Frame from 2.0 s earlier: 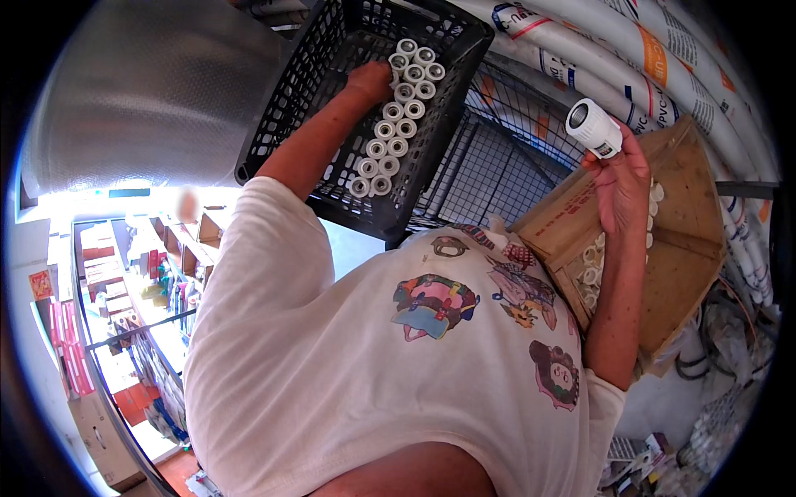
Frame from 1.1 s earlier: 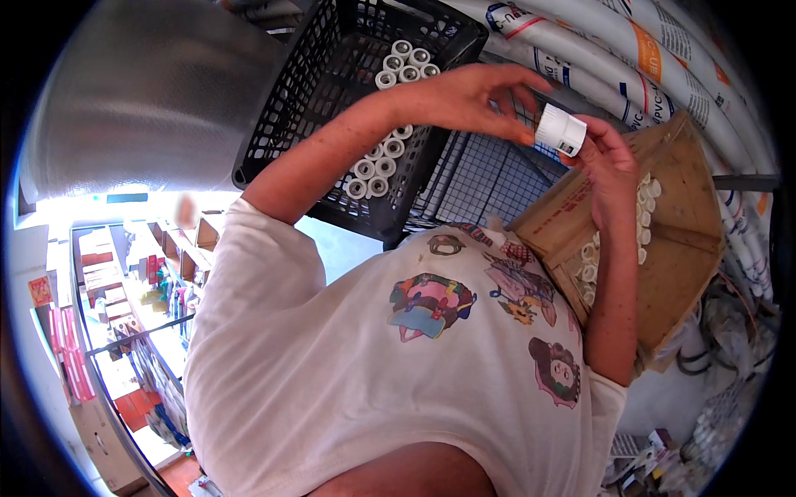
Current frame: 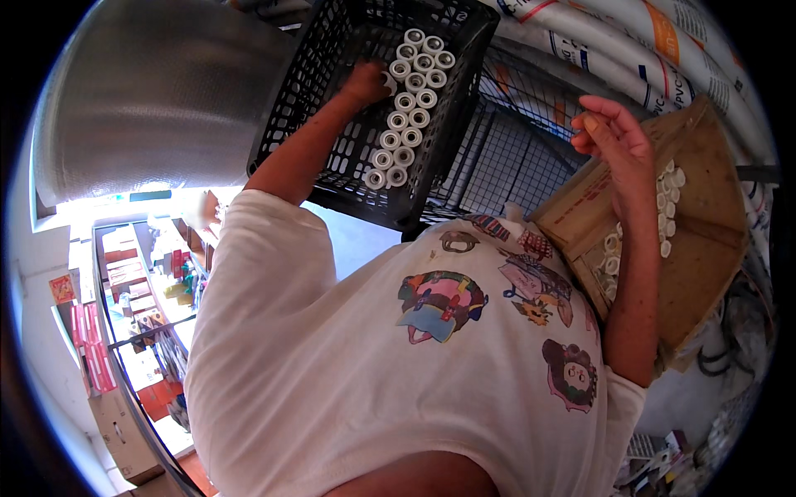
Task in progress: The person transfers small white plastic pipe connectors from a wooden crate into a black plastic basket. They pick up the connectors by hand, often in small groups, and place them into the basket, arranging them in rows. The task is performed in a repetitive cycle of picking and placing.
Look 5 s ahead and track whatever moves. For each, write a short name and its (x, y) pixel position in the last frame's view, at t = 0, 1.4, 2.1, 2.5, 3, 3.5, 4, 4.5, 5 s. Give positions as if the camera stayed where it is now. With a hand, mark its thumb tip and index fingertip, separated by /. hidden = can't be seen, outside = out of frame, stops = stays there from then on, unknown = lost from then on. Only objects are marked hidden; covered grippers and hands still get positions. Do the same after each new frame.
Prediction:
white plastic pipe connector: hidden hidden hidden hidden hidden hidden hidden (675, 186) (676, 144)
white plastic pipe connector: hidden hidden hidden hidden hidden hidden hidden (680, 202) (694, 178)
left hand: (389, 92)/(385, 69) (402, 94)/(399, 84) (397, 78)/(385, 49) (400, 82)/(389, 56) (408, 81)/(397, 54) (412, 77)/(397, 49) (411, 73)/(399, 46) (418, 59)/(408, 33) (460, 73)/(471, 37)
right hand: (593, 119)/(585, 101) (623, 117)/(609, 97) (654, 199)/(650, 190) (591, 219)/(598, 205) (596, 213)/(602, 199) (594, 209)/(597, 196) (614, 214)/(619, 204) (695, 210)/(696, 200) (703, 191)/(709, 170)

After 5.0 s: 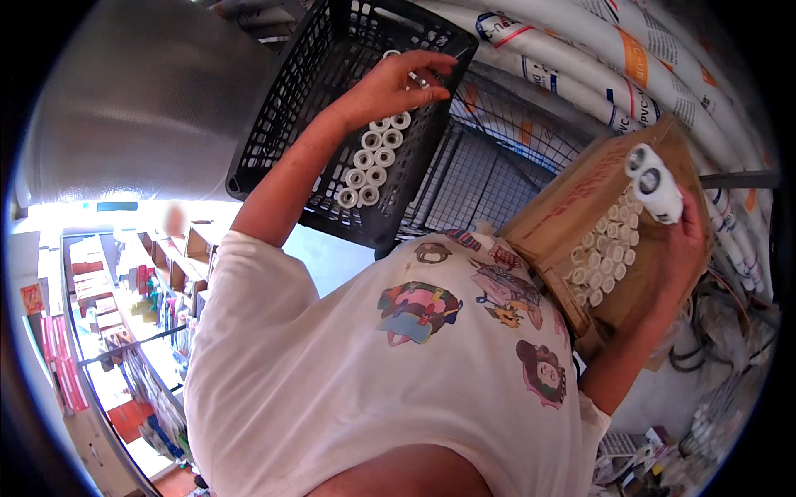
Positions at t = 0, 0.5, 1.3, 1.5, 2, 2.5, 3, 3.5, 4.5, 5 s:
white plastic pipe connector: (642, 163) (575, 166) (363, 96) (355, 118) (363, 123) stops
white plastic pipe connector: (658, 193) (610, 188) (615, 187) (614, 189) (610, 189) (603, 189) (593, 191) (501, 111) (346, 134) (354, 141)
left hand: (442, 96)/(455, 63) (556, 197)/(587, 147) (375, 109)/(366, 87) (360, 125)/(352, 108) (365, 128)/(365, 120) (383, 97)/(378, 78) (576, 212)/(602, 167) (489, 122)/(493, 94) (347, 141)/(338, 138) (352, 147)/(351, 144)
right hand: (667, 203)/(673, 184) (614, 196)/(608, 169) (620, 199)/(617, 169) (622, 202)/(618, 171) (619, 204)/(614, 171) (615, 198)/(608, 172) (603, 193)/(599, 170) (607, 184)/(596, 167) (613, 188)/(599, 171) (612, 191)/(600, 172)

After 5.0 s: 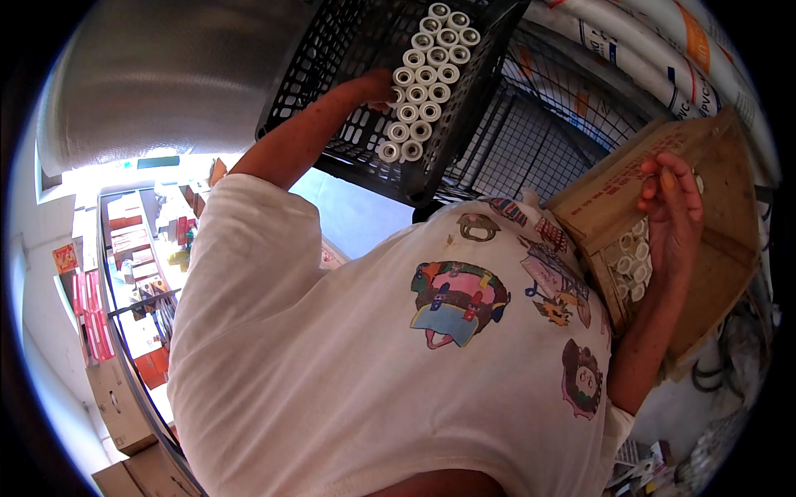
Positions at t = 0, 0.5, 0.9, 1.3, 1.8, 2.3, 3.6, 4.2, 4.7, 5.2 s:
left hand: (394, 102)/(393, 99) (399, 100)/(391, 99) (406, 92)/(396, 74) (444, 85)/(444, 50) (452, 80)/(458, 49) stops
right hand: (672, 176)/(660, 153) (676, 176)/(663, 153) (677, 178)/(665, 155) (674, 175)/(662, 155) (689, 189)/(672, 170) (730, 197)/(721, 178) (725, 198)/(723, 187) (693, 191)/(699, 181) (684, 184)/(692, 174) (689, 190)/(694, 192)

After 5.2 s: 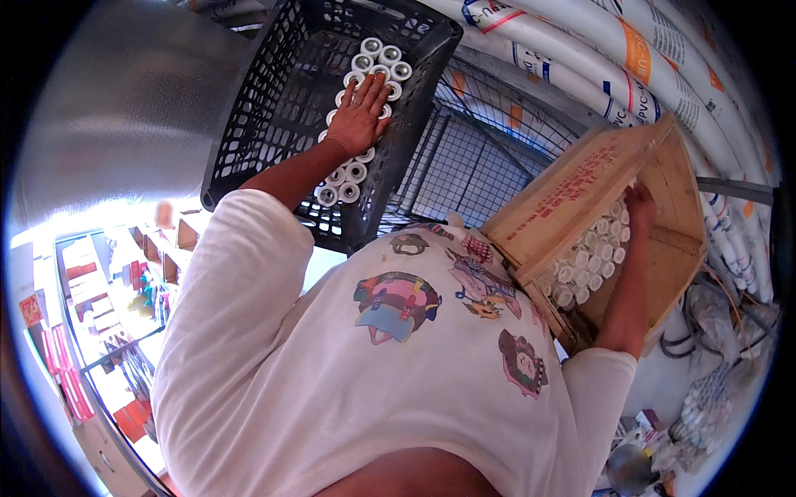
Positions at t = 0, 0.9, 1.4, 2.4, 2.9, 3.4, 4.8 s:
white plastic pipe connector: hidden (640, 166) (510, 158) (319, 155) (322, 157) hidden (322, 156)
white plastic pipe connector: hidden (675, 173) (549, 150) (539, 153) (534, 154) (509, 164) (316, 176)
left hand: (387, 117)/(389, 86) (400, 102)/(405, 78) (511, 172)/(523, 145) (323, 157)/(312, 156) (320, 155)/(311, 146) (479, 168)/(500, 132) (314, 182)/(312, 176)
right hand: (626, 187)/(632, 188) (682, 209)/(678, 185) (572, 174)/(557, 154) (566, 172)/(555, 153) (558, 173)/(548, 156) (533, 177)/(525, 164) (527, 181)/(514, 165)

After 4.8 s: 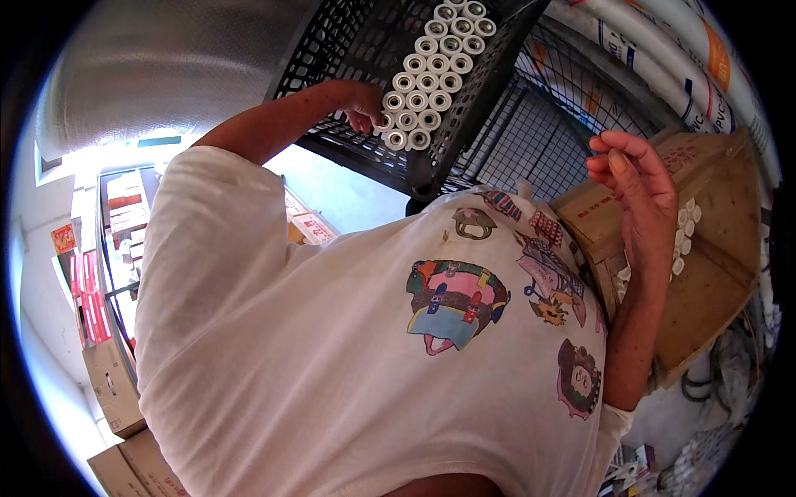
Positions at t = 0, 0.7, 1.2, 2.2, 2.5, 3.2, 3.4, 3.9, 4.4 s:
white plastic pipe connector: hidden hidden hidden hidden hidden hidden (675, 254) (702, 241) (741, 210)
white plastic pipe connector: hidden hidden hidden hidden hidden (658, 272) (665, 270) (699, 254) (733, 246)
white plastic pipe connector: hidden hidden hidden hidden hidden hidden (683, 250) (717, 250) (757, 243)
left hand: (380, 127)/(379, 122) (396, 100)/(383, 91) (410, 115)/(402, 105) (417, 118)/(401, 109) (416, 118)/(404, 108) (419, 121)/(405, 107) (419, 120)/(406, 107) (418, 120)/(403, 111) (452, 82)/(446, 75)
right hand: (622, 156)/(607, 135) (623, 155)/(609, 136) (732, 216)/(726, 192) (664, 278)/(668, 262) (661, 277)/(668, 263) (671, 272)/(675, 263) (675, 269)/(678, 264) (710, 264)/(710, 259) (742, 269)/(745, 249)

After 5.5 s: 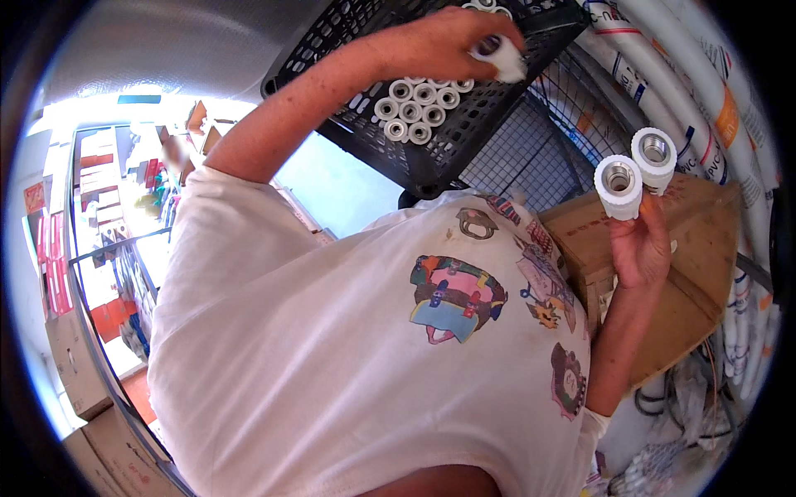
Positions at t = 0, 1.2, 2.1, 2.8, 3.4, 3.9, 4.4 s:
white plastic pipe connector: (500, 57) (363, 106) stops
white plastic pipe connector: (618, 186) (613, 188) (598, 183) (404, 55) (377, 88) (380, 88) (385, 88)
white plastic pipe connector: (654, 159) (646, 157) (617, 148) (634, 147) (632, 148) (613, 149) (547, 58)
left hand: (493, 73)/(520, 47) (359, 110)/(371, 100) (584, 183)/(593, 175) (393, 63)/(398, 46) (377, 89)/(378, 78) (587, 141)/(610, 121) (537, 64)/(558, 54)
right hand: (648, 197)/(643, 167) (643, 197)/(639, 163) (622, 184)/(621, 162) (634, 181)/(632, 157) (633, 185)/(631, 159) (613, 183)/(616, 162) (615, 171)/(614, 146)

